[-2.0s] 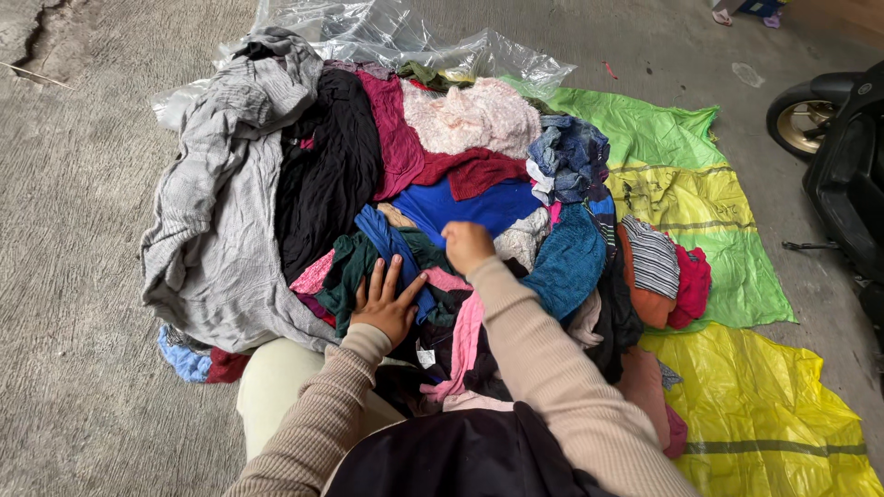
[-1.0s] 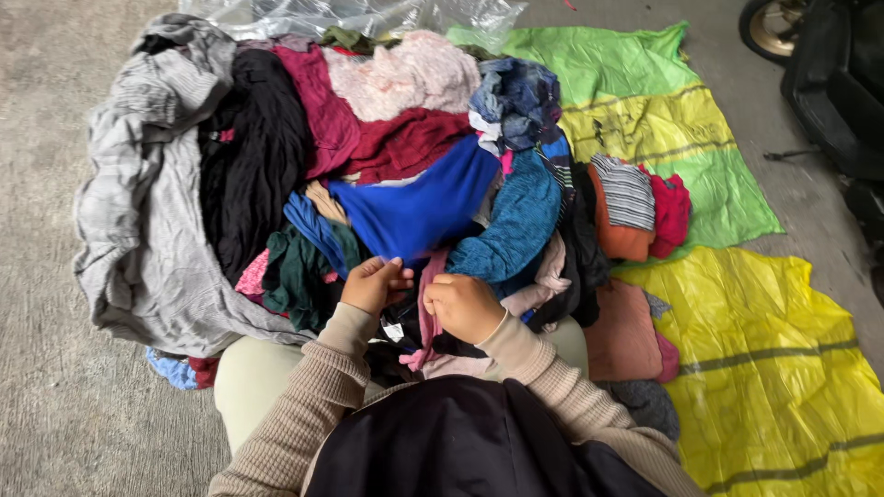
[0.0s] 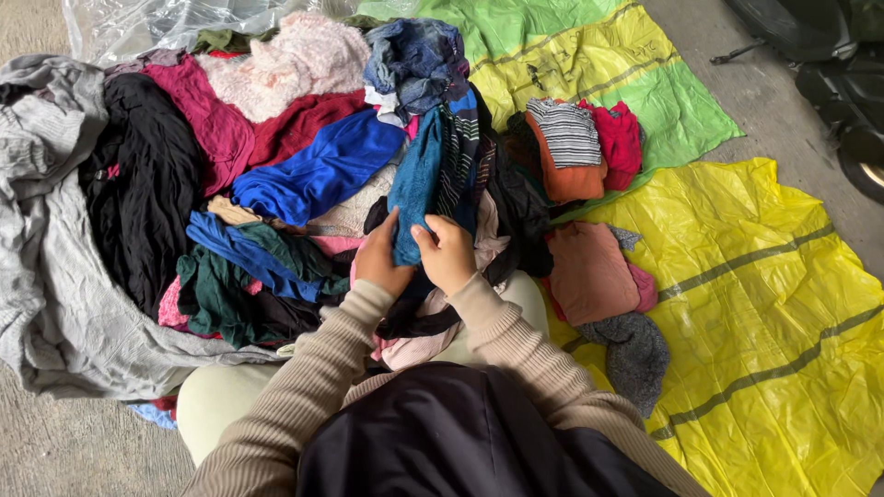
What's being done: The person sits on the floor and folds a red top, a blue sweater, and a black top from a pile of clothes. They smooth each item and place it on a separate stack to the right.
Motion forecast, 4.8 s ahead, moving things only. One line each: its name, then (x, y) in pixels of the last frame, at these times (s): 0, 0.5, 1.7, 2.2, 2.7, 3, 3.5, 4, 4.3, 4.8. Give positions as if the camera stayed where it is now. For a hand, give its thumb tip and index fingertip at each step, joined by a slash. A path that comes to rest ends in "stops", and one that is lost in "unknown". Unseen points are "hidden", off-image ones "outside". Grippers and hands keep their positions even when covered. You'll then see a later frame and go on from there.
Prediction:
teal knit sweater: (416, 186) (373, 215) (349, 233) (226, 307) (282, 299) (259, 327) (145, 262) (156, 255) (239, 271) (179, 193)
navy multicolor striped garment: (463, 155) (463, 155) (463, 155) (463, 155) (463, 155) (463, 155) (429, 155) (227, 242) stops
left hand: (416, 261)/(397, 207) (310, 228)/(298, 222) (273, 261)/(251, 258) (28, 418)/(8, 423) (196, 353)/(136, 334) (295, 285)/(286, 254) outside unknown
right hand: (413, 227)/(419, 222) (483, 249)/(530, 222) (453, 226)/(459, 214) (359, 239)/(340, 200) (367, 239)/(360, 228) (308, 298)/(292, 284) (376, 242)/(387, 200) (307, 190)/(268, 165) (413, 76)/(369, 37) outside/(306, 5)

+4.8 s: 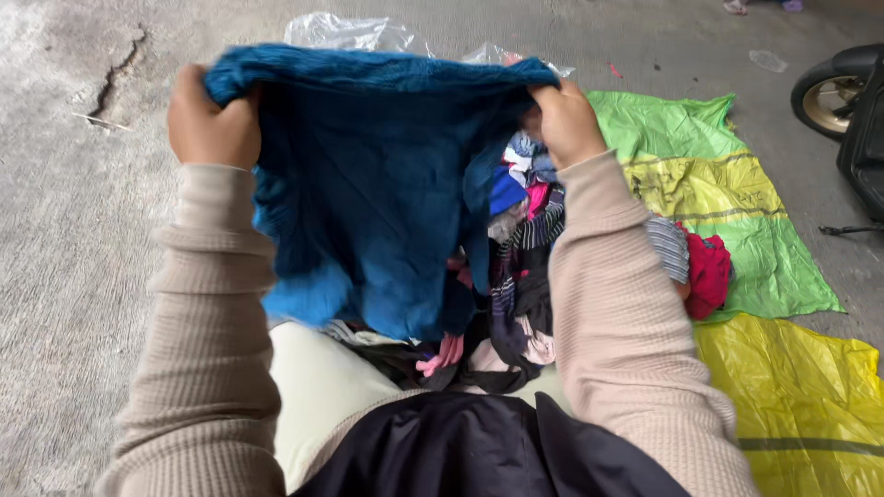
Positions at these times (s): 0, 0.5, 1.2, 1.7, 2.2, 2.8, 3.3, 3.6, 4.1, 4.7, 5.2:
teal knit sweater: (376, 179) (395, 233) (411, 251) (418, 261) (417, 277) (439, 261) (441, 242) (455, 274) (427, 171) (461, 208) (435, 149)
left hand: (250, 96)/(228, 104) (330, 294)/(317, 293) (392, 308)/(381, 313) (411, 346)/(415, 320) (429, 274)/(424, 252) (401, 222)/(387, 199) (411, 205)/(391, 177) (510, 259)/(476, 177) (395, 155)/(404, 112) (356, 120)/(312, 92) (286, 191)/(261, 181)
right hand: (533, 80)/(523, 84) (486, 264)/(489, 228) (535, 295)/(532, 279) (515, 305)/(508, 300) (538, 304)/(520, 281) (545, 195)/(548, 188) (534, 185)/(547, 173) (493, 189)/(508, 174) (424, 296)/(462, 262) (603, 176)/(597, 159) (600, 209)/(595, 180)

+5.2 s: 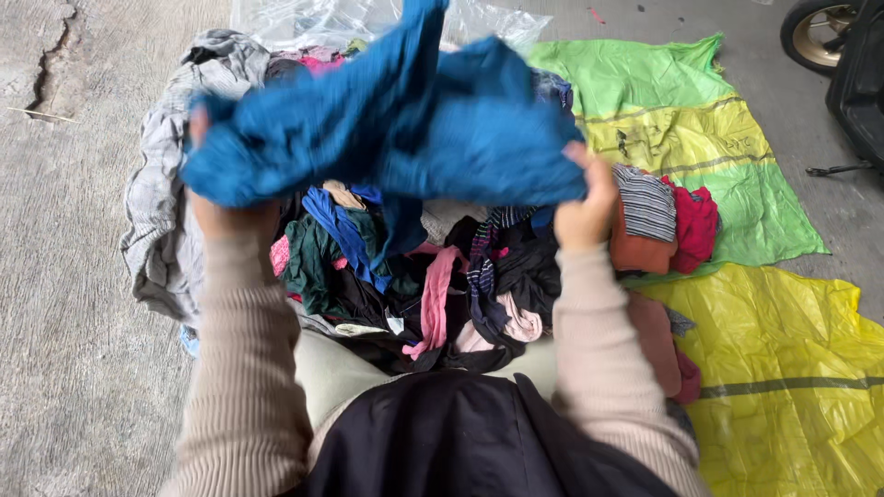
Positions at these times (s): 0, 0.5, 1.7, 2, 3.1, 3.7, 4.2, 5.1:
teal knit sweater: (394, 131) (403, 166) (400, 181) (383, 191) (389, 183) (406, 195) (407, 203) (395, 190)
left hand: (240, 189)/(211, 180) (408, 202)/(376, 161) (311, 280)/(304, 272) (228, 308)/(258, 296) (314, 250)/(270, 253) (268, 276)/(245, 294) (310, 330)/(300, 327) (206, 176)/(221, 153)
right hand: (576, 182)/(568, 152) (500, 274)/(488, 259) (583, 240)/(591, 235) (555, 273)/(556, 273) (560, 261)/(554, 254) (572, 278)/(584, 275) (578, 301)/(582, 292) (587, 239)/(574, 233)

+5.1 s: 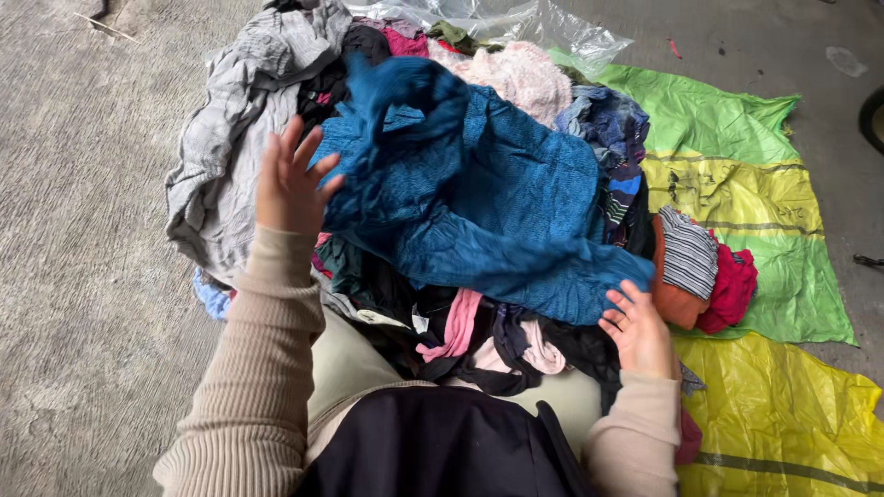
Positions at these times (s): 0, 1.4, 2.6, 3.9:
teal knit sweater: (463, 200) (451, 203) (416, 205) (452, 214)
left hand: (282, 146)/(300, 123) (297, 217)/(284, 208) (412, 263)/(401, 219) (361, 229)/(366, 219)
right hand: (643, 293)/(628, 283) (588, 267)/(603, 246) (514, 102)/(512, 112) (548, 322)/(556, 310)

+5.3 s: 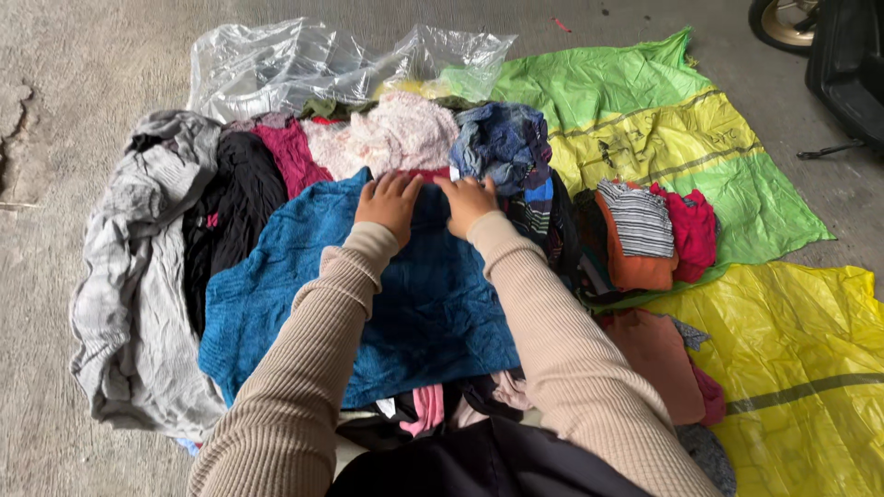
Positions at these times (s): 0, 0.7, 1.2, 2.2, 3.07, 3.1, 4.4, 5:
teal knit sweater: (380, 290) (392, 315) (385, 291) (387, 319) (385, 310) (386, 308) (344, 327) (350, 321)
left hand: (396, 224)/(417, 178) (377, 228)/(383, 219) (262, 164)/(263, 177) (322, 368)/(283, 339) (229, 236)/(225, 246) (235, 236)/(233, 244) (306, 392)/(281, 366) (282, 333)/(280, 334)
right hand: (449, 219)/(435, 183) (503, 337)/(500, 323) (504, 337)/(508, 322) (535, 330)/(524, 311) (601, 245)/(625, 245) (594, 243)/(613, 244) (390, 355)/(370, 315) (497, 327)/(423, 281)

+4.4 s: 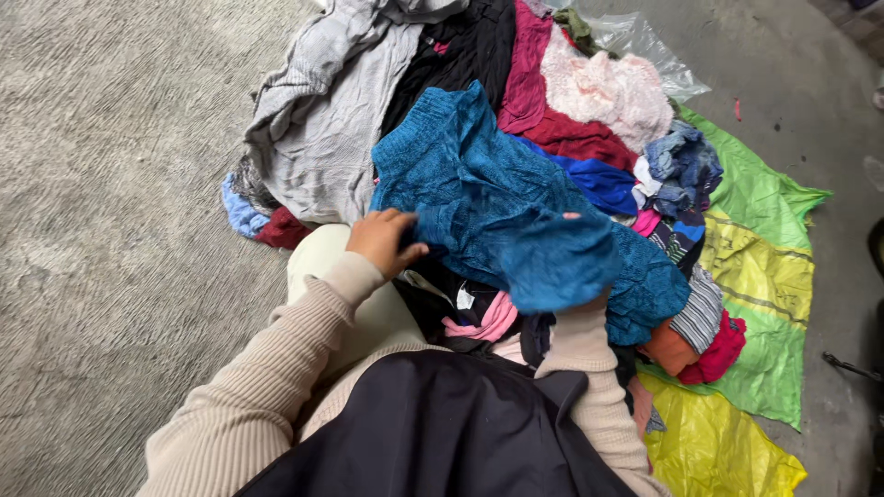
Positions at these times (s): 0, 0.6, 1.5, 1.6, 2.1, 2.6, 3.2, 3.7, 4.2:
teal knit sweater: (511, 221) (523, 220) (535, 234) (541, 237) (548, 227) (547, 229) (525, 228) (521, 232) (517, 232)
left hand: (426, 247)/(416, 212) (434, 187)/(432, 187) (518, 229)/(494, 196) (506, 230)/(477, 207) (458, 184)/(456, 176) (517, 190)/(481, 170) (477, 181)/(449, 144) (505, 223)/(501, 175) (495, 208)/(478, 159)
right hand: (551, 269)/(554, 228) (690, 310)/(620, 234) (646, 296)/(628, 273) (672, 305)/(653, 279) (681, 301)/(671, 288) (643, 310)/(597, 271) (638, 308)/(657, 302) (620, 348)/(637, 314) (649, 312)/(649, 318)

